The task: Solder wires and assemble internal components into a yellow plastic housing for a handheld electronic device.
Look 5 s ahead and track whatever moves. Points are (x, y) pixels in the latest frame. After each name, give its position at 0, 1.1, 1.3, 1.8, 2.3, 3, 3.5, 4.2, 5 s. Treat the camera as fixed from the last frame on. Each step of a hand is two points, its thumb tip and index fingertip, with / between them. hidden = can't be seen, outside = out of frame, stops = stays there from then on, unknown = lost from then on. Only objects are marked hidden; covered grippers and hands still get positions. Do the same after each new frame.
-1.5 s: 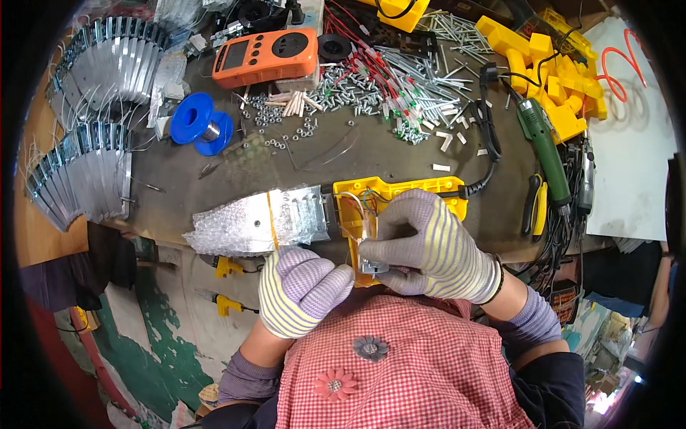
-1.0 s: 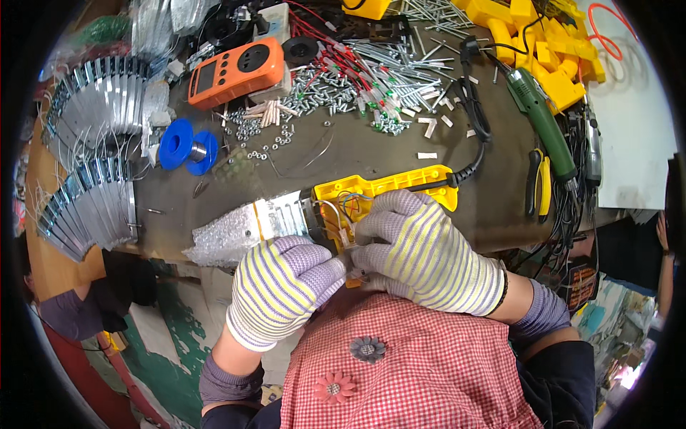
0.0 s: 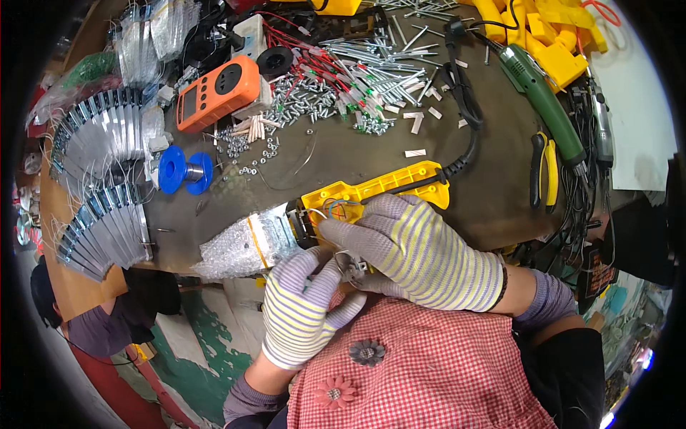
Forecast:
yellow tool body with bubble-wrapped heating plate and cord: (311, 220) (312, 224) (300, 231) (316, 222) (315, 222) (317, 215) (313, 222) (310, 229) (320, 215)
yellow plastic housing cover: hidden hidden hidden hidden hidden hidden hidden outside (546, 121)
left hand: (356, 300)/(339, 266) (359, 280)/(352, 254) (361, 284)/(350, 258) (350, 288)/(339, 260) (350, 291)/(338, 264) (350, 283)/(337, 255) (334, 288)/(326, 260) (329, 288)/(331, 266) (361, 287)/(347, 255)
right hand: (356, 267)/(328, 224) (331, 218)/(335, 200) (333, 230)/(331, 217) (392, 139)/(371, 119) outside outside outside outside (514, 101)/(499, 68)

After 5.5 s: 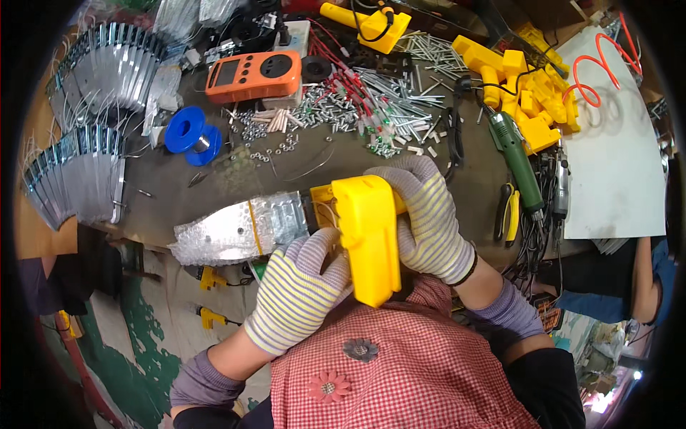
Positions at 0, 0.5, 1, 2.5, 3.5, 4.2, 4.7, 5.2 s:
yellow tool body with bubble-wrapped heating plate and cord: (316, 210) (303, 219) (304, 219) (266, 220) (320, 203) (320, 217) stops
yellow plastic housing cover: (370, 227) (346, 226) (347, 220) (356, 224) (374, 215) (369, 217) (363, 227) (356, 216)
small silver screws: hidden hidden hidden hidden hidden (366, 146) (386, 186) hidden
left hand: (346, 280)/(342, 252) (320, 299)/(311, 258) (306, 289)/(314, 250) (371, 293)/(360, 176) (343, 202)/(348, 153) (358, 168)/(353, 137) (372, 191)/(378, 184) (330, 172)/(335, 157)
right hand: (374, 227)/(380, 175) (353, 267)/(365, 169) (347, 252)/(362, 170) (369, 179)/(381, 173) (413, 129)/(411, 111) (388, 158)/(384, 137) (390, 241)/(385, 219) (380, 261)/(373, 246)

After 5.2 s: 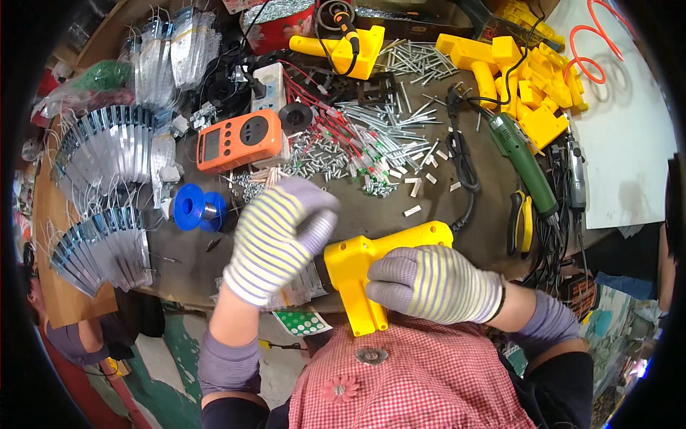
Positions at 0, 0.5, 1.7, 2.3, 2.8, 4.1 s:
yellow tool body with bubble-wrapped heating plate and cord: (316, 276) (316, 276) (316, 276) (316, 276) (299, 281) (310, 272)
yellow plastic housing cover: (359, 263) (367, 262) (367, 262) (367, 262) (416, 243) (424, 236)
left hand: (328, 224)/(330, 209) (296, 200)/(289, 192) (332, 289)/(328, 281) (351, 341)/(364, 332) (416, 259)/(400, 218) (413, 254)/(401, 225)
right hand: (387, 302)/(378, 290) (329, 174)/(327, 168) (396, 332)/(382, 327) (443, 253)/(450, 243) (438, 226)/(433, 209) (531, 187)/(547, 140)

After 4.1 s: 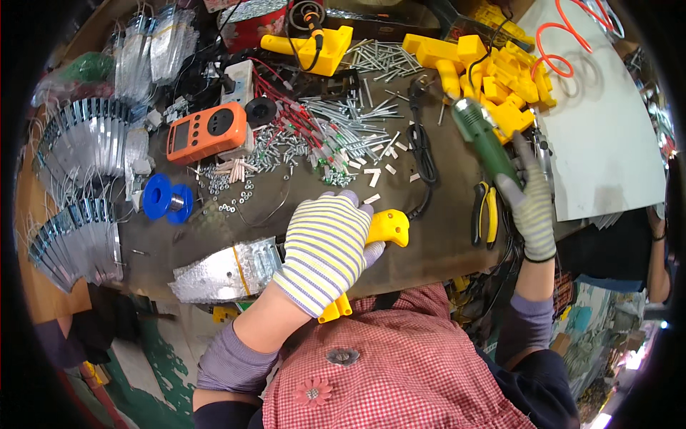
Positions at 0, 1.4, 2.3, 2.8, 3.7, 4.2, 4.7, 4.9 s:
yellow tool body with bubble-wrapped heating plate and cord: (270, 260) (275, 262) (280, 259) (298, 231) (323, 218) (318, 222) stops
yellow plastic housing cover: (386, 227) (387, 227) (389, 227) (403, 210) (382, 255) (404, 182) (380, 262) (379, 259)
green electric screwdriver: (488, 150) (526, 217) (512, 172) (516, 227) (396, 392) (411, 377) (505, 303) (491, 303)
left hand: (375, 245)/(362, 216) (378, 248)/(368, 213) (381, 242)/(367, 214) (395, 230)/(372, 212) (383, 185)/(376, 182) (396, 198)/(373, 188) (387, 191)/(371, 186) (393, 191)/(370, 185)
right hand: (497, 178)/(512, 132) (479, 244)/(452, 208) (446, 206)/(442, 164) (391, 272)/(415, 143) outside/(345, 377) (344, 414)/(353, 354) (413, 294)/(388, 287) (407, 309)/(381, 291)

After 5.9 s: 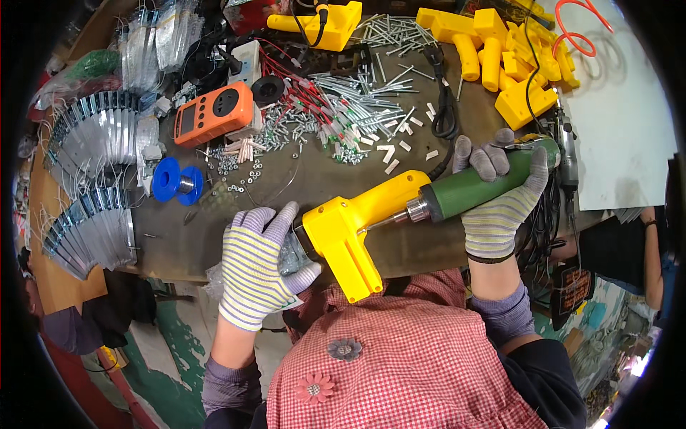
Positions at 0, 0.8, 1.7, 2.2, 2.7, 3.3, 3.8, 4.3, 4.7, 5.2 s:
yellow tool body with bubble-wrapped heating plate and cord: (300, 245) (307, 248) (308, 249) (312, 248) (309, 252) (319, 252) stops
yellow plastic housing cover: (345, 225) (348, 228) (352, 227) (355, 228) (352, 236) stops
green electric screwdriver: (482, 182) (475, 188) (473, 188) (488, 191) (466, 153) (475, 160) (468, 162) (461, 156) (461, 152) (456, 153)
left hand: (318, 271)/(291, 208) (323, 272)/(298, 201) (324, 273)/(299, 199) (326, 276)/(304, 204) (327, 281)/(298, 215) (328, 281)/(303, 221) (329, 282)/(308, 217) (331, 279)/(306, 213) unknown
right hand: (545, 150)/(514, 137) (536, 153)/(503, 150) (522, 158)/(501, 150) (550, 160)/(524, 137) (518, 110)/(493, 104) (525, 118)/(502, 105) (516, 121)/(497, 118) (503, 111)/(486, 110) (500, 109)/(483, 109) (498, 110)/(479, 108)

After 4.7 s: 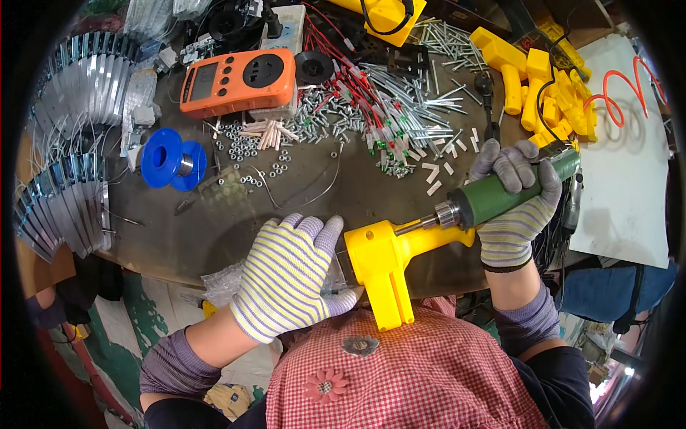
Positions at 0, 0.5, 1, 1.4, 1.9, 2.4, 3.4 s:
yellow tool body with bubble-wrapped heating plate and cord: (338, 262) (338, 262) (338, 260) (339, 260) (334, 279) (323, 256) (189, 378)
yellow plastic housing cover: (384, 249) (384, 249) (382, 248) (385, 244) (384, 292) (366, 259) (149, 406)
green electric screwdriver: (506, 191) (502, 191) (502, 180) (596, 174) (382, 176) (633, 117) (544, 164)
right hand: (552, 164)/(537, 158) (551, 164)/(534, 156) (551, 151)/(528, 140) (513, 241)/(473, 127) (315, 301)/(289, 177) (492, 413)/(510, 74) (469, 101)/(485, 83)

